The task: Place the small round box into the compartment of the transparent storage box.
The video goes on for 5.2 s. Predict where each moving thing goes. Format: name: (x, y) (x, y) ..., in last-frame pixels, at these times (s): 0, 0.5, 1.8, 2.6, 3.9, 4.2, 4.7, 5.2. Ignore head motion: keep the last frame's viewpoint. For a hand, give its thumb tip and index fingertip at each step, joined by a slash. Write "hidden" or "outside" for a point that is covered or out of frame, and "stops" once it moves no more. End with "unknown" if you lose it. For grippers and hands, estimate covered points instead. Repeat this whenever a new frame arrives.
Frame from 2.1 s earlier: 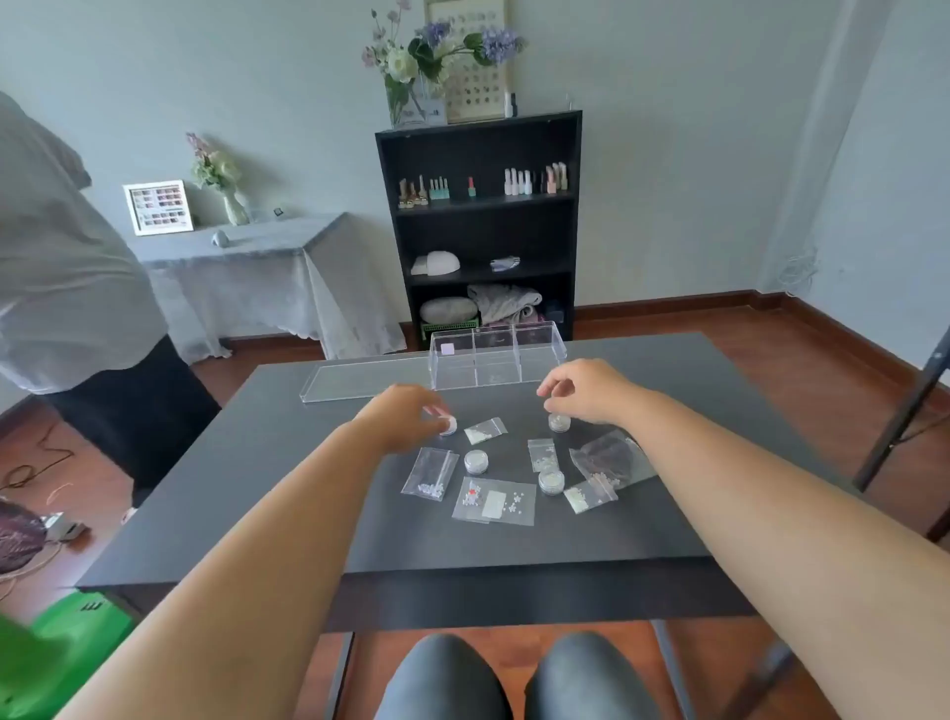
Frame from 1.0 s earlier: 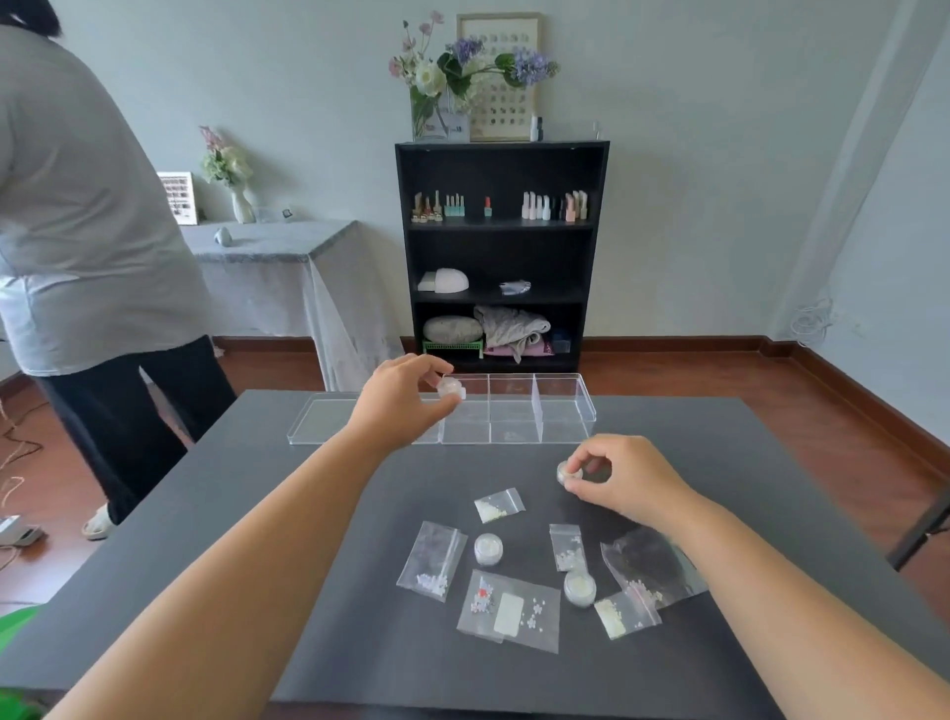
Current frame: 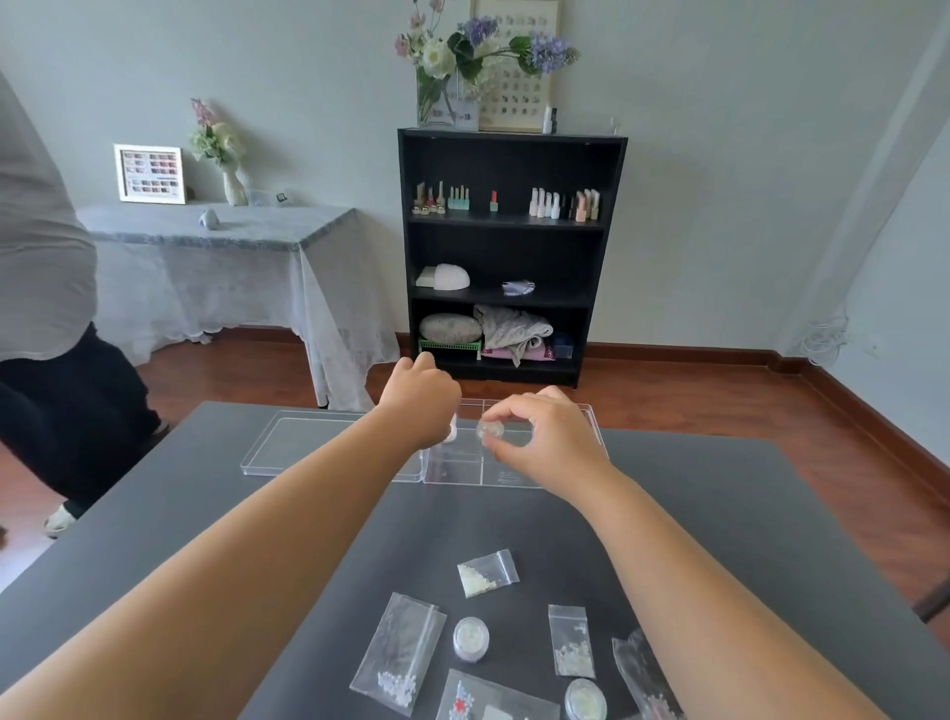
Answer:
small round clear box: (490, 430) (457, 439) (464, 431) stops
small round white box: (471, 638) (471, 638) (471, 638) (455, 550) (445, 421) (442, 445) stops
small round clear box: (585, 699) (585, 699) (585, 699) (579, 688) (511, 571) (487, 438) (456, 442) (453, 443)
left hand: (449, 410)/(438, 412) (429, 431)/(437, 419) (464, 612)/(478, 591) (467, 568)/(459, 547) (458, 438)/(449, 434) (428, 449)/(431, 448) (422, 456)/(430, 438) (419, 452)/(429, 436)
right hand: (484, 434)/(480, 421) (452, 438)/(450, 435) (542, 615)/(536, 596) (562, 717)/(557, 681) (496, 582)/(502, 568) (479, 443)/(484, 437) (457, 435)/(456, 435) (446, 451)/(464, 435)

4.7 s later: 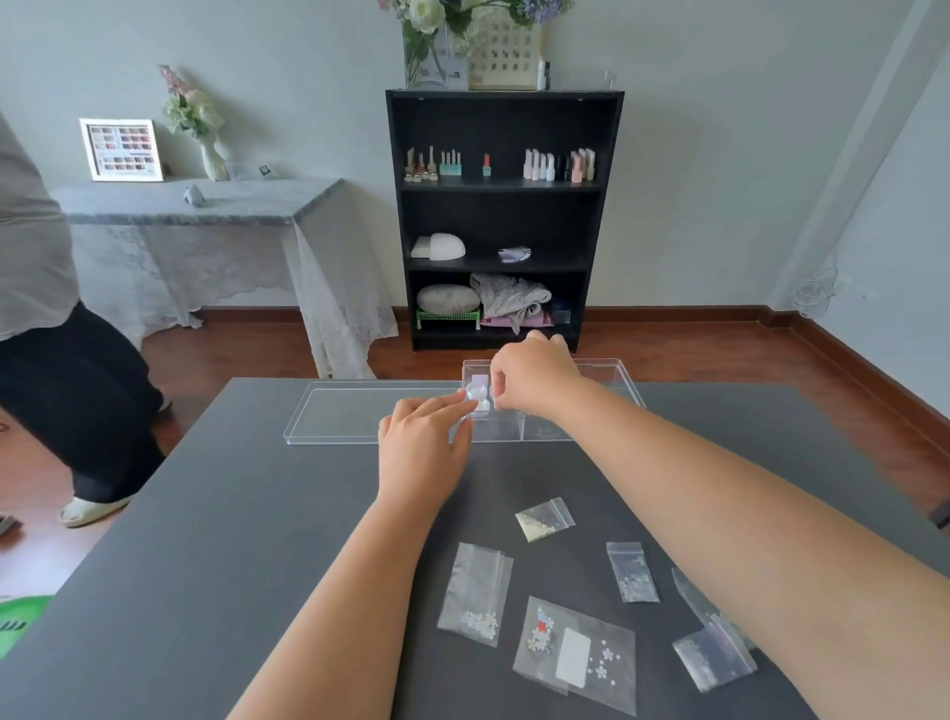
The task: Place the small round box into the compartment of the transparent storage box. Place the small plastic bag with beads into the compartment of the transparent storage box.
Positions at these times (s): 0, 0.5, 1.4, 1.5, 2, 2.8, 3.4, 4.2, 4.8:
plastic bag with pale purple beads: (477, 592) (477, 592) (476, 590) (478, 590) (499, 494) (553, 388) (548, 411) hidden hidden
labelled plastic bag with flower beads: (576, 655) (576, 655) (571, 655) (571, 657) (590, 604) (683, 497) (663, 504) (558, 400) (554, 424)
left hand: (467, 417)/(472, 400) (464, 414)/(471, 398) (489, 624)/(492, 540) (492, 621)/(491, 548) (505, 485)/(509, 458) (531, 362)/(554, 349) (547, 378)/(554, 377) (516, 450)/(508, 399) (514, 456)/(506, 401)
right hand: (496, 396)/(496, 396) (485, 413)/(500, 396) (545, 666)/(525, 578) (540, 679)/(513, 575) (552, 584)/(556, 548) (681, 456)/(697, 450) (670, 458)/(687, 461) (567, 368)/(558, 364) (579, 384)/(565, 375)

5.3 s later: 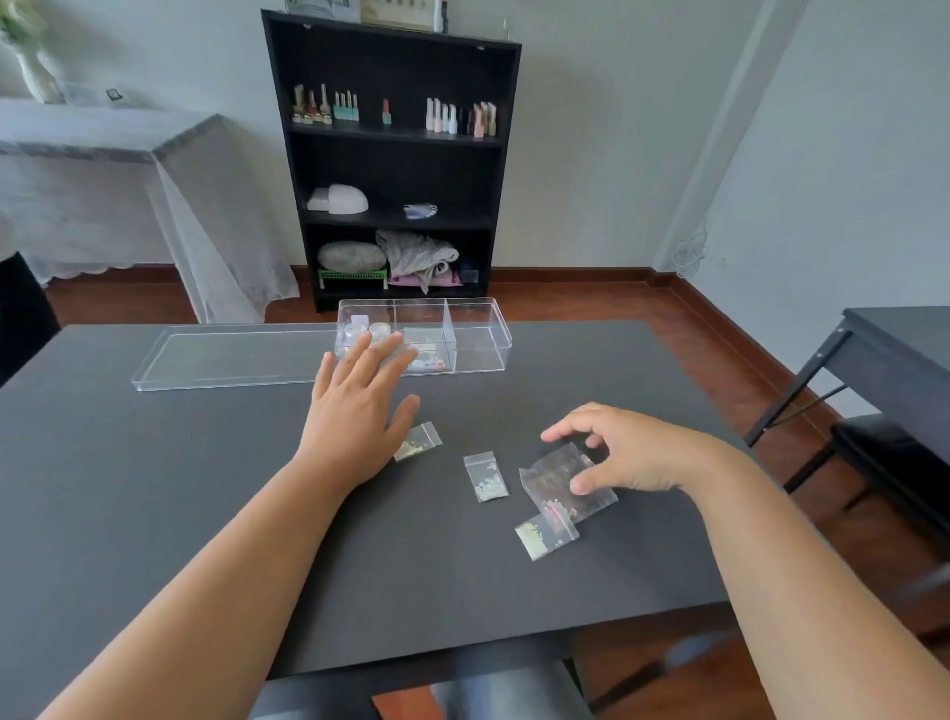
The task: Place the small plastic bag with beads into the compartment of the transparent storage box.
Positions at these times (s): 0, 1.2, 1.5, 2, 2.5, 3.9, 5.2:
large clear plastic bag with beads: (567, 484) (438, 302) (415, 323) (415, 350) (428, 337) stops
small zip bag with cream beads: (417, 441) (417, 441) (417, 441) (417, 441) (417, 441) (474, 387) (477, 359)
small zip bag with white beads: (485, 477) (485, 477) (485, 477) (485, 477) (485, 477) (550, 366) (513, 303)
left hand: (411, 394)/(409, 348) (400, 399)/(394, 352) (399, 399)/(393, 353) (400, 398)/(395, 354) (408, 404)/(408, 374) (470, 377)/(484, 366) (467, 317)/(469, 310)
right hand: (569, 486)/(540, 440) (455, 306)/(453, 268) (437, 323)/(429, 315) (409, 324)/(436, 354) (471, 352)/(459, 358) (562, 366)/(568, 357) (527, 294)/(521, 283)

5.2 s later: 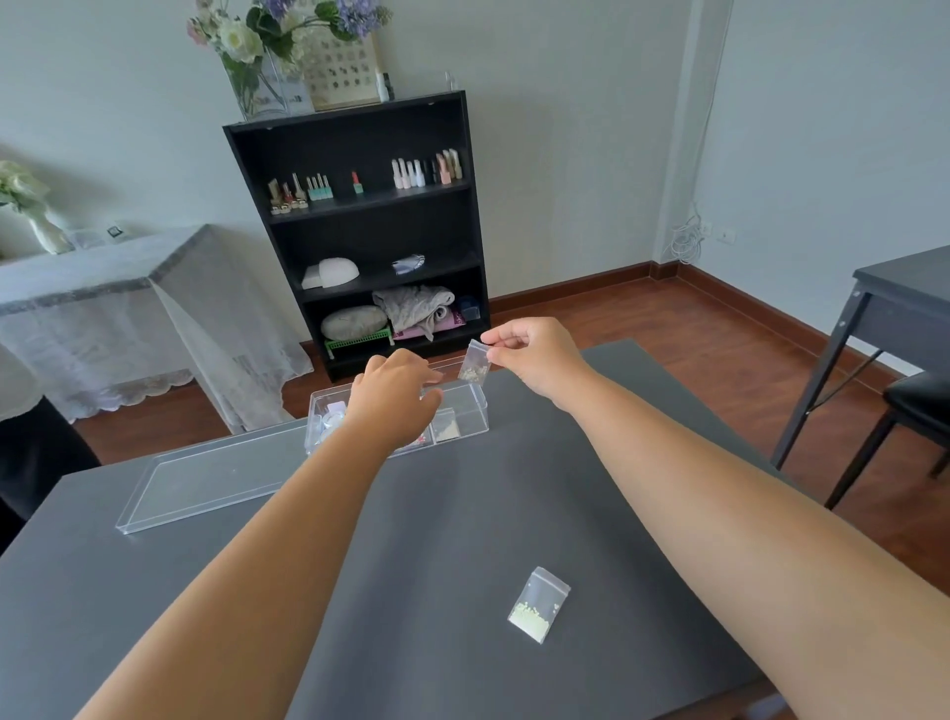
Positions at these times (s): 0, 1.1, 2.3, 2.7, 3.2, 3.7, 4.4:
small zip bag with white beads: (477, 362) (453, 419) (453, 419) (453, 419) (453, 419) hidden hidden
small zip bag with yellow-green beads: (539, 604) (539, 604) (509, 618) (485, 550) (436, 375) (454, 400) (453, 421)
left hand: (435, 385)/(439, 375) (471, 497)/(465, 444) (513, 602)/(510, 602) (488, 544)/(478, 535) (425, 363)/(439, 347) (446, 380)/(457, 389) (393, 366)/(402, 377)
right hand: (490, 349)/(482, 339) (470, 385)/(464, 393) (484, 404)/(471, 387) stops

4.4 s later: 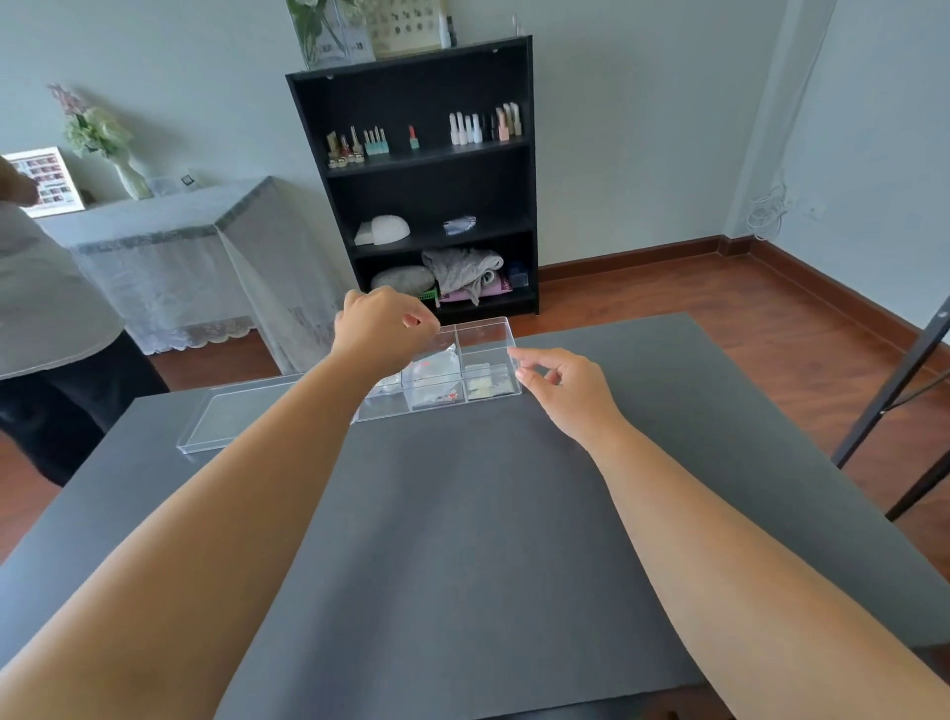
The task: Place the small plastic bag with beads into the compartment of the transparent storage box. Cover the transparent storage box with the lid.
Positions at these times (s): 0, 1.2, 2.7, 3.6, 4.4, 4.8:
transparent rectangular lid: (252, 416) (237, 515) (367, 350) (406, 329) (404, 340) (402, 348)
left hand: (428, 319)/(437, 331) (238, 531)/(248, 526) (284, 374)/(280, 371) (360, 353)/(330, 335) (369, 368)/(341, 348) (380, 390)/(354, 352)
right hand: (524, 368)/(510, 348) (446, 479)/(422, 449) (505, 352)/(513, 327) (509, 343)/(515, 320) (500, 352)/(499, 342) (490, 365)/(492, 350)

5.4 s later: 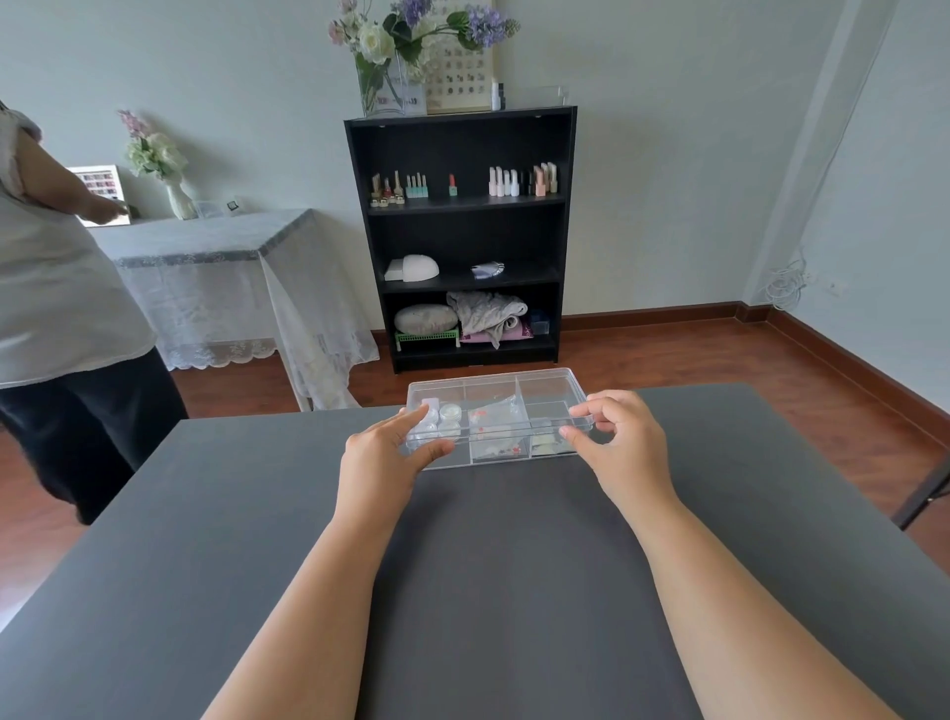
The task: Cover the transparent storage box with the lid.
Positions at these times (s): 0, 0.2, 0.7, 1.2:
left hand: (453, 441)/(422, 404) (458, 442)/(425, 398) (459, 424)/(457, 398) (443, 417)/(443, 393)
right hand: (565, 430)/(572, 416) (559, 427)/(568, 407) (557, 418)/(545, 401) (539, 410)/(530, 392)

